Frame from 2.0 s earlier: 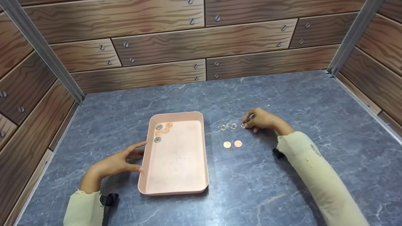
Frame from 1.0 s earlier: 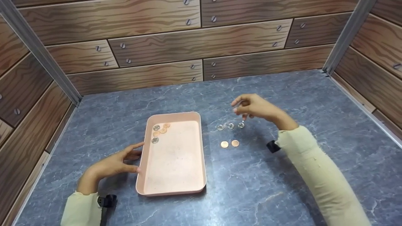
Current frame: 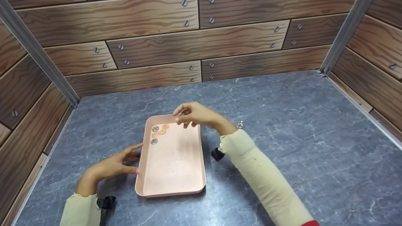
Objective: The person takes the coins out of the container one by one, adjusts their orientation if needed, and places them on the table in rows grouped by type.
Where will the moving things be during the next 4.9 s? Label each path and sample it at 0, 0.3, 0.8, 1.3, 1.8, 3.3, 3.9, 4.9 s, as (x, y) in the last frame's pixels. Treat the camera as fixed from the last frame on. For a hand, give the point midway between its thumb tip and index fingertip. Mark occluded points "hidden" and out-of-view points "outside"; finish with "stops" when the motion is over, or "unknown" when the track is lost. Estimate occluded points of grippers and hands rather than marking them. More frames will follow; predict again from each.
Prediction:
right hand: (181, 122) (175, 121) (167, 126) (162, 136) (162, 142) (164, 146) (166, 148) (168, 149)

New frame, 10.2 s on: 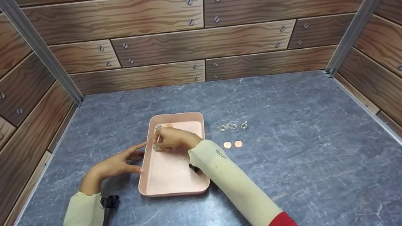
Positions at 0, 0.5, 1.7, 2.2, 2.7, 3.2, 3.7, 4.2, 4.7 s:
silver coin: (157, 147) (157, 132) (216, 113) (239, 114) (245, 119) (250, 123) (253, 124) stops
right hand: (165, 149) (166, 135) (222, 117) (243, 118) (250, 122) (255, 126) (257, 128) stops

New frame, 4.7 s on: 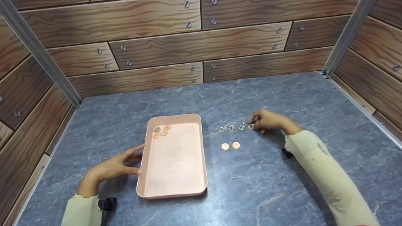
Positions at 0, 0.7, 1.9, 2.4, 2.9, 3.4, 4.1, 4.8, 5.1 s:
right hand: (256, 130) (256, 128) (228, 111) (202, 109) (181, 108) (169, 122) (168, 130) (169, 135) (170, 136)

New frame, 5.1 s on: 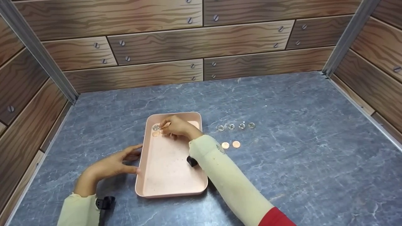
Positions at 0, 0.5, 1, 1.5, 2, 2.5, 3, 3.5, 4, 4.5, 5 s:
copper coin: (162, 132) (162, 131) (163, 132) (163, 133) (164, 134) (165, 135) (164, 135) (162, 128) (169, 116) (186, 111) (208, 118)
right hand: (169, 134) (170, 136) (171, 136) (173, 137) (173, 137) (174, 137) (172, 138) (170, 131) (176, 118) (193, 115) (215, 122)

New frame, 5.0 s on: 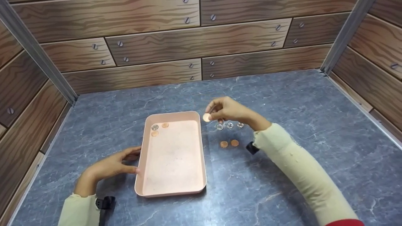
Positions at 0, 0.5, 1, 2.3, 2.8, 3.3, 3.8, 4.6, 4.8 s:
copper coin: (207, 117) (230, 128) (244, 133) (246, 141) stops
right hand: (213, 121) (235, 130) (247, 136) (250, 142) (251, 140) (238, 126) (211, 122) (168, 115) (162, 113)

